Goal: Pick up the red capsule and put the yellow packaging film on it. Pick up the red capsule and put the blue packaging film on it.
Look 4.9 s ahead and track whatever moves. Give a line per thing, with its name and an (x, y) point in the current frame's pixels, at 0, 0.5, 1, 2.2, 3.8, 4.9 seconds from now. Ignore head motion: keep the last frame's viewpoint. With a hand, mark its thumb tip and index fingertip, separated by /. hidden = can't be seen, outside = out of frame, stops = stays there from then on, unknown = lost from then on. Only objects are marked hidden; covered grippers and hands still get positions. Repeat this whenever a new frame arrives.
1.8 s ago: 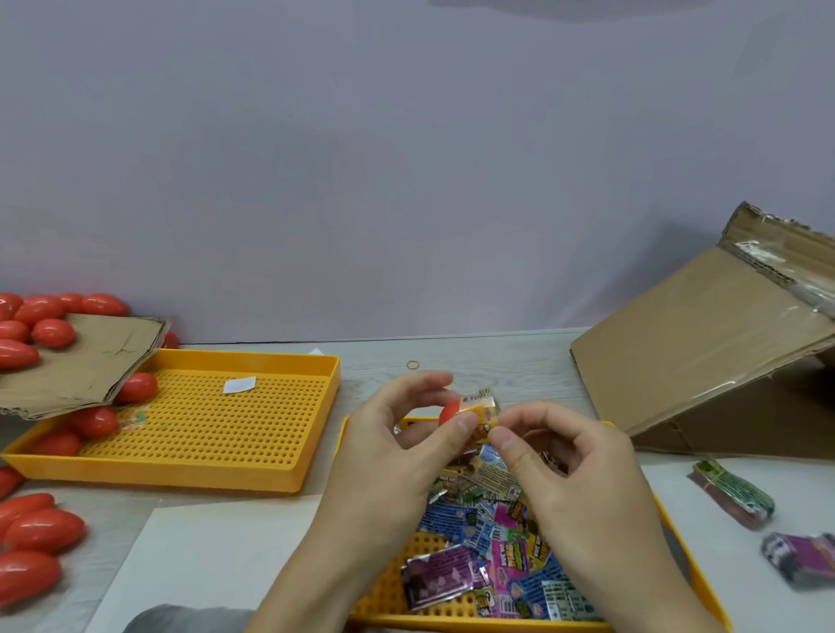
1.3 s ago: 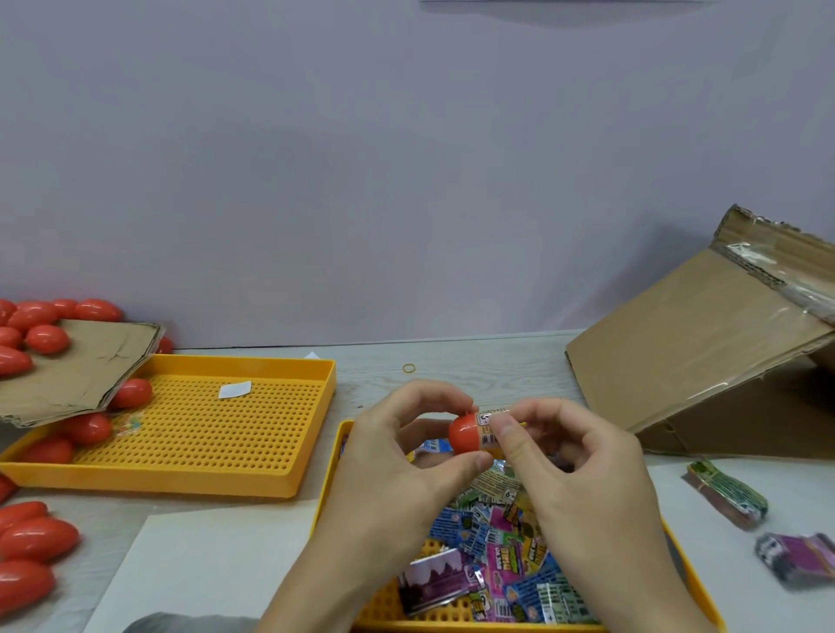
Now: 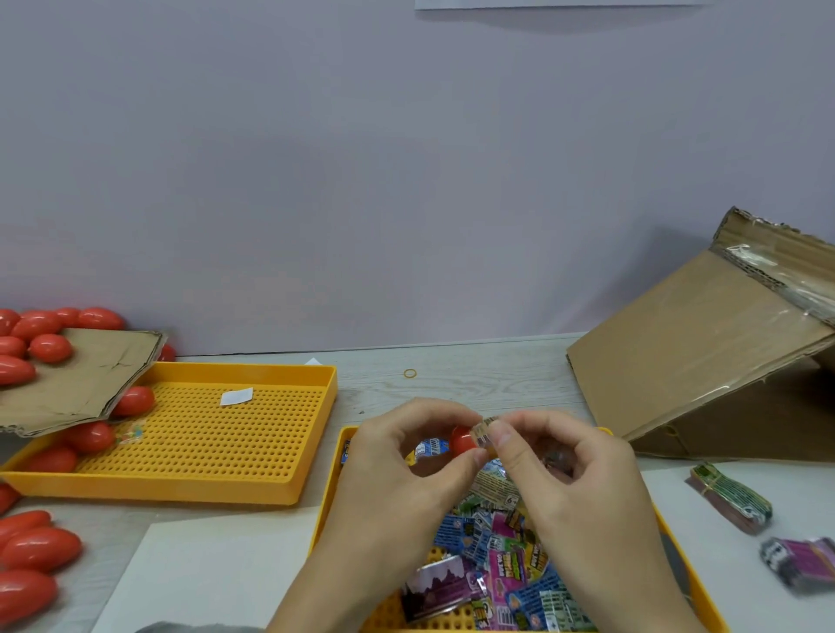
yellow packaging film: (483, 433) (465, 434) (479, 439) (471, 437) hidden hidden
left hand: (488, 453)/(491, 426) (508, 445)/(467, 438) (475, 426)/(497, 425) (462, 414)/(506, 441) unknown
right hand: (488, 427)/(485, 432) (455, 468)/(467, 428) (451, 470)/(461, 418) (453, 473)/(460, 398) unknown

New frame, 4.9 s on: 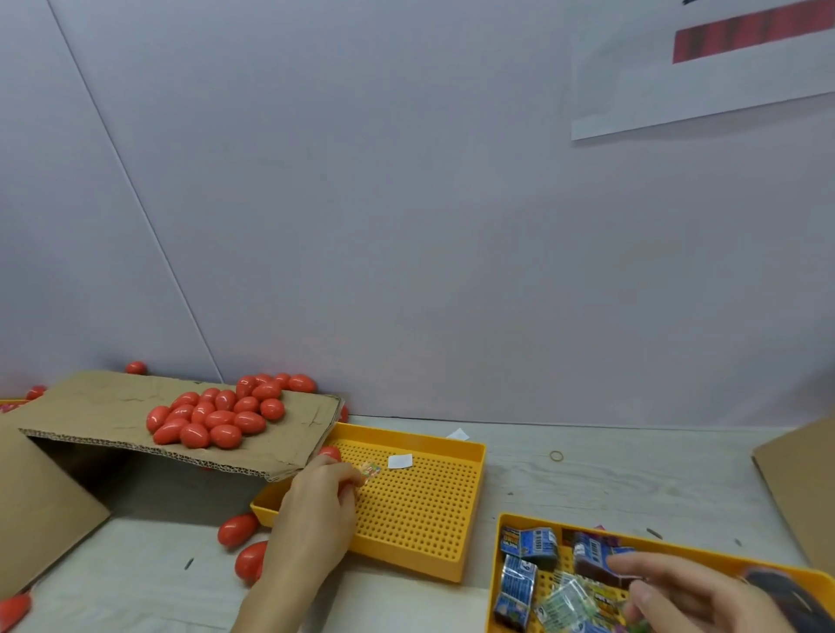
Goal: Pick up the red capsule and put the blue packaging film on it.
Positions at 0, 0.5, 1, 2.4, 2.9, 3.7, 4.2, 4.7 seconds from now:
red capsule: hidden (519, 521) (511, 519) (606, 626) (597, 596) (598, 604) (605, 604) (645, 565)
blue packaging film: hidden outside (619, 632) (675, 603) (651, 566) (629, 542) (637, 547) (686, 531)

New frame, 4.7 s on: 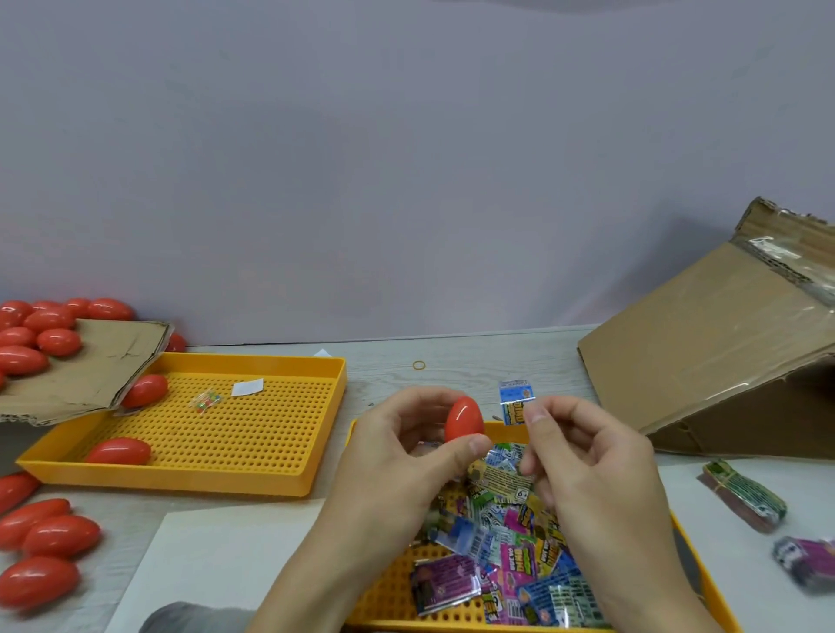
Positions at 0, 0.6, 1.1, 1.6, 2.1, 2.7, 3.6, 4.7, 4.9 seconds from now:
red capsule: (465, 422) (467, 425) (475, 441) (476, 445) (463, 427) (452, 448) (454, 438) (473, 442) (468, 433)
blue packaging film: (517, 402) (491, 412) (496, 436) (497, 440) (487, 417) (464, 435) (467, 429) (494, 443) (494, 437)
left hand: (493, 444)/(473, 401) (482, 435)/(479, 401) (502, 459)/(494, 425) (509, 460)/(504, 427) (492, 433)/(493, 416) (492, 436)/(500, 449) (487, 432)/(482, 404) (511, 470)/(497, 426) (503, 458)/(488, 420)
right hand: (526, 402)/(512, 411) (504, 417)/(500, 413) (501, 421)/(492, 428) (494, 425)/(492, 433) (454, 459)/(474, 407) (448, 473)/(452, 425) (455, 468)/(458, 418) (503, 416)/(491, 433) (505, 415)/(493, 431)

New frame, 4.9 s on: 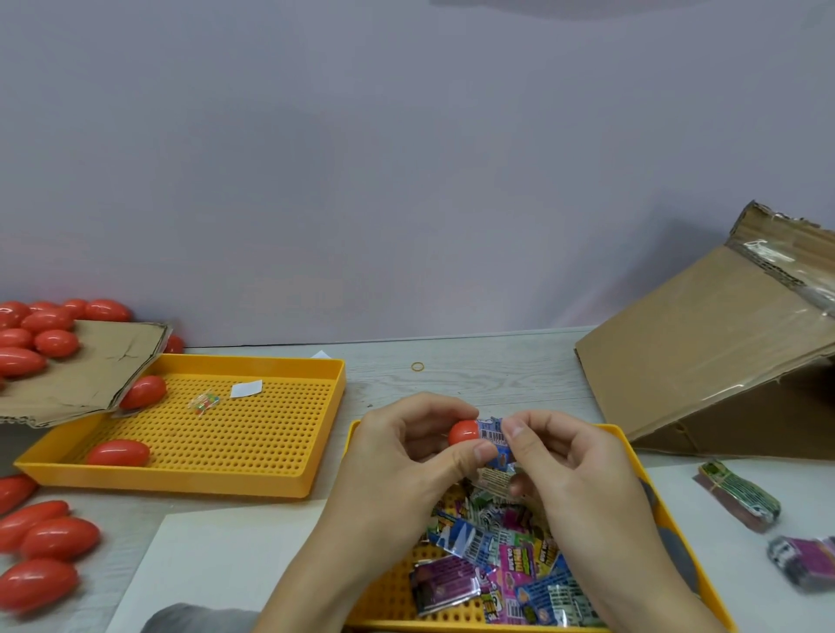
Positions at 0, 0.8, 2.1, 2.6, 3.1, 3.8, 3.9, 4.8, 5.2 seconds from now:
red capsule: (467, 435) (469, 439) (462, 435) (454, 441) (472, 454) (473, 440) (471, 431) (506, 421) outside
blue packaging film: (493, 439) (495, 438) (468, 428) (456, 436) (480, 447) (474, 437) (472, 427) (503, 414) outside
left hand: (502, 459)/(488, 421) (490, 462)/(485, 422) (490, 430)/(500, 436) (487, 431)/(477, 462) (482, 407)/(509, 464) (461, 406)/(506, 443) (454, 401)/(497, 429) (459, 414)/(461, 425) (426, 399)/(442, 406)
right hand: (504, 417)/(492, 432) (509, 417)/(495, 435) (457, 466)/(465, 416) (456, 479)/(450, 417) (457, 474)/(449, 409) (448, 467)/(459, 392) (450, 457)/(462, 400) (504, 415)/(492, 442) (604, 310)/(567, 331)

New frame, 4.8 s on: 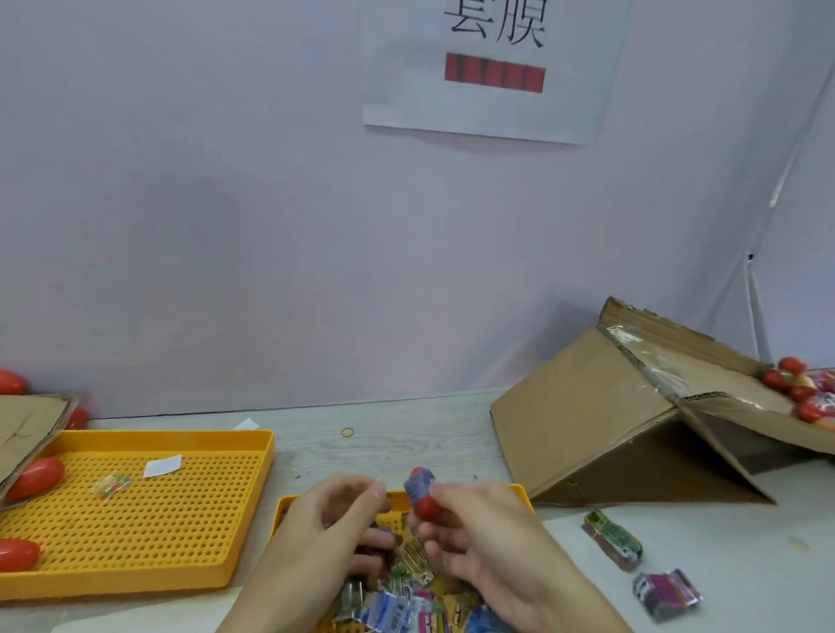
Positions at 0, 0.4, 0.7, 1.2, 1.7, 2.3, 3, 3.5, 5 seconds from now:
red capsule: (423, 493) (708, 360) hidden hidden hidden hidden hidden hidden hidden
blue packaging film: (420, 487) (706, 355) hidden hidden hidden hidden hidden hidden hidden
red capsule: (13, 555) (13, 555) (13, 555) (179, 508) (331, 466) (298, 481) (360, 513) (359, 523) (389, 499)
blue packaging film: hidden hidden hidden hidden hidden (385, 582) (414, 507) (418, 523) (430, 477)
left hand: (383, 485)/(386, 495) (353, 473)/(368, 479) unknown
right hand: (423, 484)/(412, 512) (501, 392)/(475, 407) unknown

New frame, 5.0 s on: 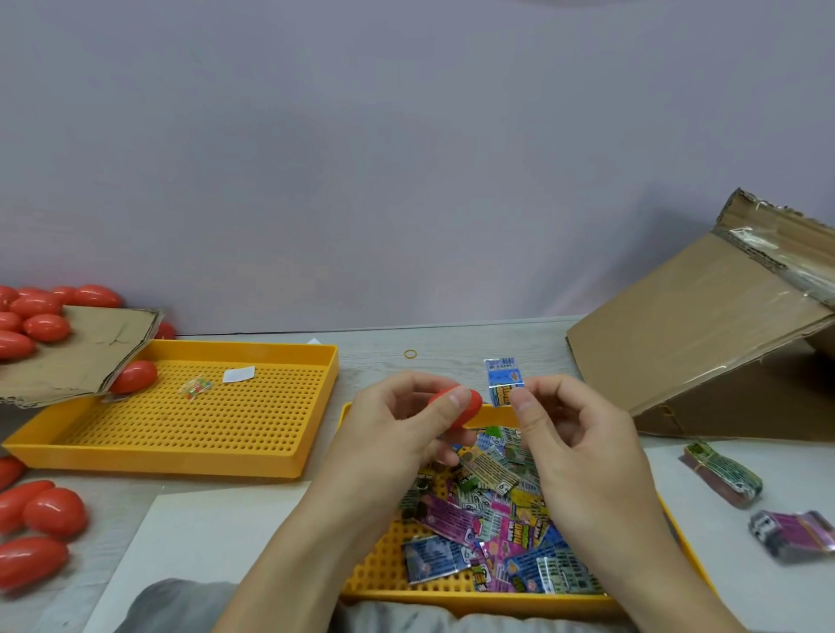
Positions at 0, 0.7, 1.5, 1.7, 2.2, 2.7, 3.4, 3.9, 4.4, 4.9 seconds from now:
red capsule: (457, 405) (464, 411) (469, 424) (471, 426) (461, 416) (463, 410) (452, 426) (454, 427) (472, 412) (481, 411)
blue packaging film: (504, 381) (498, 387) (491, 417) (496, 413) (486, 405) (488, 400) (464, 415) (454, 425) (474, 417) (480, 410)
left hand: (470, 391)/(466, 390) (471, 393)/(469, 388) (508, 429)/(498, 409) (506, 432)/(496, 412) (494, 415)/(500, 396) (496, 409)/(499, 394) (483, 422)/(486, 445) (479, 432)/(470, 475) (480, 400)/(496, 428) (465, 389)/(502, 408)
right hand: (513, 387)/(503, 409) (510, 392)/(495, 407) (499, 396)/(489, 415) (501, 397)/(492, 412) (494, 407)/(481, 403) (462, 439)/(482, 388) (462, 451)/(455, 396) (452, 451)/(439, 389) (452, 442)/(448, 378) (455, 430)/(462, 365)

